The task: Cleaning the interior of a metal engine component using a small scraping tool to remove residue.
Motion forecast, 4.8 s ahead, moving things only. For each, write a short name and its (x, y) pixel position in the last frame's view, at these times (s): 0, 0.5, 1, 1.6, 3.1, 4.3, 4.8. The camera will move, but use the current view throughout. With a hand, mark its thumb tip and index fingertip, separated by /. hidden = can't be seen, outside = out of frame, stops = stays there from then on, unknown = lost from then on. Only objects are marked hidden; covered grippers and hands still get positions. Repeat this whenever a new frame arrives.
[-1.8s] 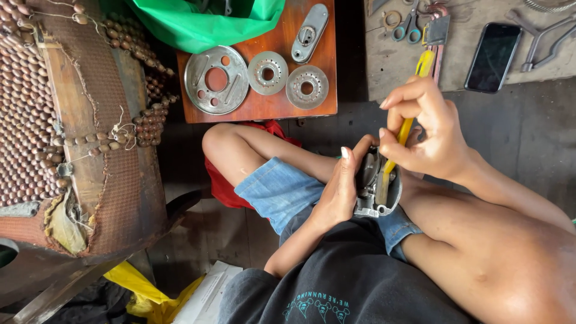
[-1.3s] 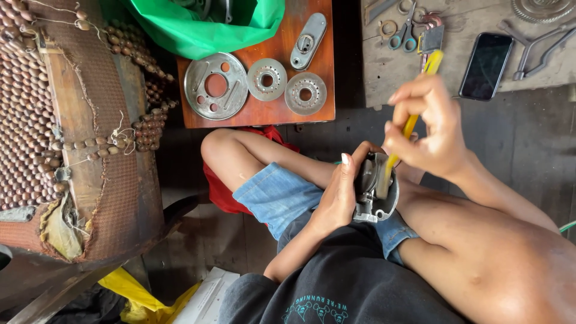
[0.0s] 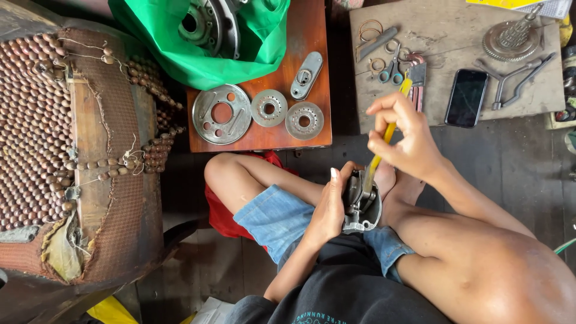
metal engine component: (362, 202) (370, 208) (371, 192) (361, 164) (365, 195) stops
yellow-handled brush: (388, 135) (395, 140) (386, 149) (387, 150) (398, 133) (396, 144) (407, 130)
left hand: (336, 166)/(364, 158) (344, 173)/(381, 175) (367, 186)/(367, 153) (352, 160)/(359, 137) (386, 226)/(369, 173) (390, 222)/(370, 174) (390, 222)/(370, 175)
right hand: (374, 133)/(371, 111) (382, 136)/(378, 116) (375, 136)/(372, 120) (371, 132)/(369, 119) (372, 149)/(384, 145) (376, 151)/(376, 142) (387, 135)/(395, 140)

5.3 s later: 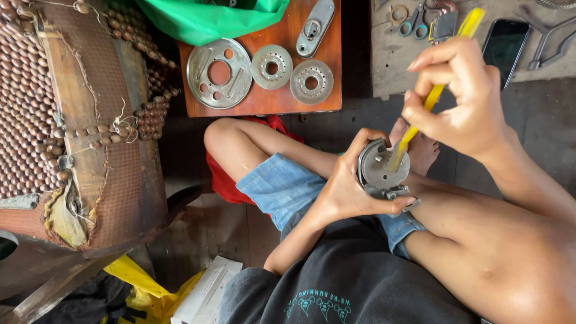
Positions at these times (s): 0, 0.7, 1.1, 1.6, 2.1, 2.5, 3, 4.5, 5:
metal engine component: (385, 169) (385, 177) (384, 178) (385, 176) (382, 178) (383, 177) (382, 178) (383, 179) (397, 172)
yellow-handled brush: (436, 92) (413, 123) (425, 100) (417, 110) (406, 125) (417, 121) (423, 111) (425, 112) (431, 117)
left hand: (407, 201)/(387, 149) (406, 207)/(392, 153) (407, 213)/(392, 156) (405, 213)/(393, 158) (404, 213)/(391, 155) (404, 212)/(392, 154) (403, 213)/(392, 156) (401, 212)/(393, 157) (410, 210)/(409, 126)
right hand: (414, 93)/(418, 68) (391, 125)/(391, 110) (399, 99)/(405, 79) (398, 108)/(393, 92) (388, 122)/(380, 107) (391, 117)/(388, 103) (396, 110)/(398, 93) (401, 105)/(399, 93) (396, 119)/(399, 116)

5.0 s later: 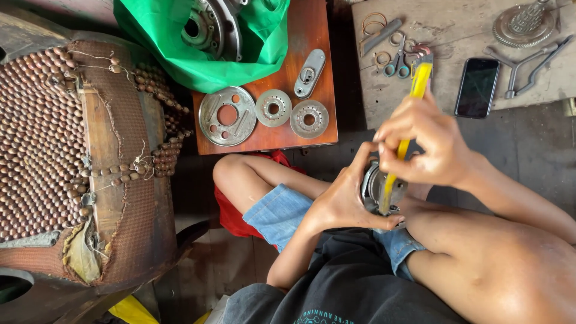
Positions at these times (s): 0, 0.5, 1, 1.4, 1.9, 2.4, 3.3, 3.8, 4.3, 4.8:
yellow-handled brush: (404, 140) (394, 149) (399, 138) (395, 139) (390, 154) (395, 135) (396, 139) (394, 141) (386, 150) (390, 133)
left hand: (398, 223)/(390, 149) (396, 224)/(396, 162) (394, 221)/(395, 160) (396, 225)/(390, 158) (393, 223)/(391, 167) (392, 224)/(387, 163) (390, 222)/(389, 163) (391, 219)/(389, 159) (391, 218)/(386, 162) (393, 219)/(381, 161)
right hand: (376, 142)/(377, 140) (375, 155)/(373, 145) (378, 143)/(378, 136) (370, 142)/(375, 146) (372, 159)/(371, 152) (369, 133)/(372, 132) (375, 147)/(379, 146) (374, 147)/(376, 137) (363, 151)/(364, 150) (366, 135)/(368, 128)

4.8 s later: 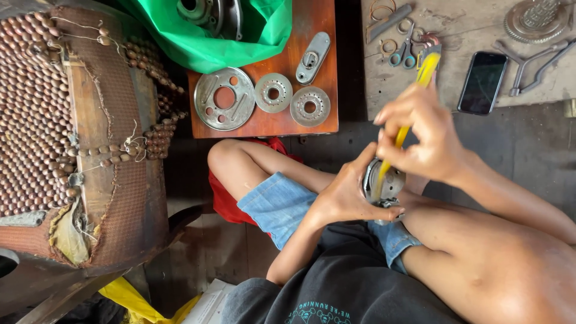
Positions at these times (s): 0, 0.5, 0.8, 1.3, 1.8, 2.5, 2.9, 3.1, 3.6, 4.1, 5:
yellow-handled brush: (404, 128) (432, 126) (420, 116) (412, 129) (406, 135) (409, 136) (417, 115) (404, 135) (400, 146) (399, 147) (408, 115)
right hand: (379, 128)/(381, 121) (408, 131)/(412, 118) (401, 121)/(406, 99) (392, 139)/(399, 142) (381, 135)/(382, 128) (388, 142)/(394, 139) (390, 114)/(394, 112) (382, 134)/(383, 132) (379, 138)/(380, 141) (378, 141)/(381, 143) (384, 115)/(389, 106)

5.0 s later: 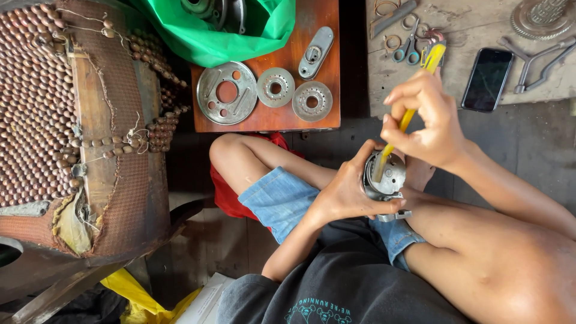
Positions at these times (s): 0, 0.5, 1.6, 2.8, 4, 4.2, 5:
yellow-handled brush: (409, 112) (410, 118) (417, 127) (418, 118) (409, 132) (402, 146) (404, 134)
left hand: (403, 213)/(390, 155) (404, 215)/(391, 156) (402, 216)/(400, 159) (399, 217)/(397, 161) (404, 224)/(401, 162) (402, 223)/(399, 163) (401, 221)/(396, 164)
right hand: (385, 112)/(389, 103) (384, 117)/(387, 111) (393, 134)/(399, 125) (397, 124)/(399, 113) (383, 131)/(383, 129) (379, 144)/(376, 145) (380, 133)/(379, 130)

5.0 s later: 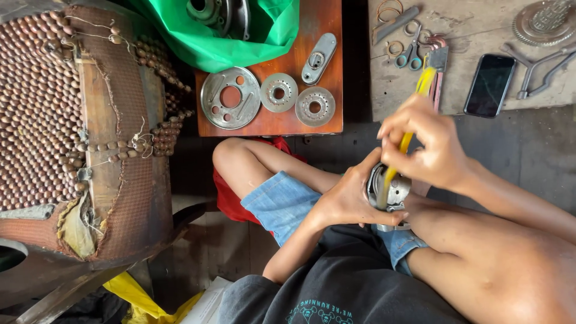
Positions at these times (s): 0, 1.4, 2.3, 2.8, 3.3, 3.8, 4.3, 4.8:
metal engine component: (389, 193) (375, 185) (378, 199) (380, 203) (378, 193) (382, 192) (382, 185) (380, 184)
yellow-handled brush: (406, 139) (432, 114) (416, 140) (405, 138) (429, 121) (411, 123) (416, 123) (413, 132)
left hand: (403, 225)/(397, 168) (386, 214)/(385, 162) (384, 230)/(395, 175) (383, 233)/(399, 171) (382, 225)/(390, 171) (390, 222)/(394, 171) (395, 214)/(392, 159) (396, 211)/(388, 157)
right hand: (381, 138)/(380, 134) (411, 118)/(412, 105) (399, 156)/(389, 145) (391, 156)/(383, 153) (403, 133)/(404, 128) (387, 130)/(387, 121) (395, 129)/(396, 118) (392, 137)/(392, 126)

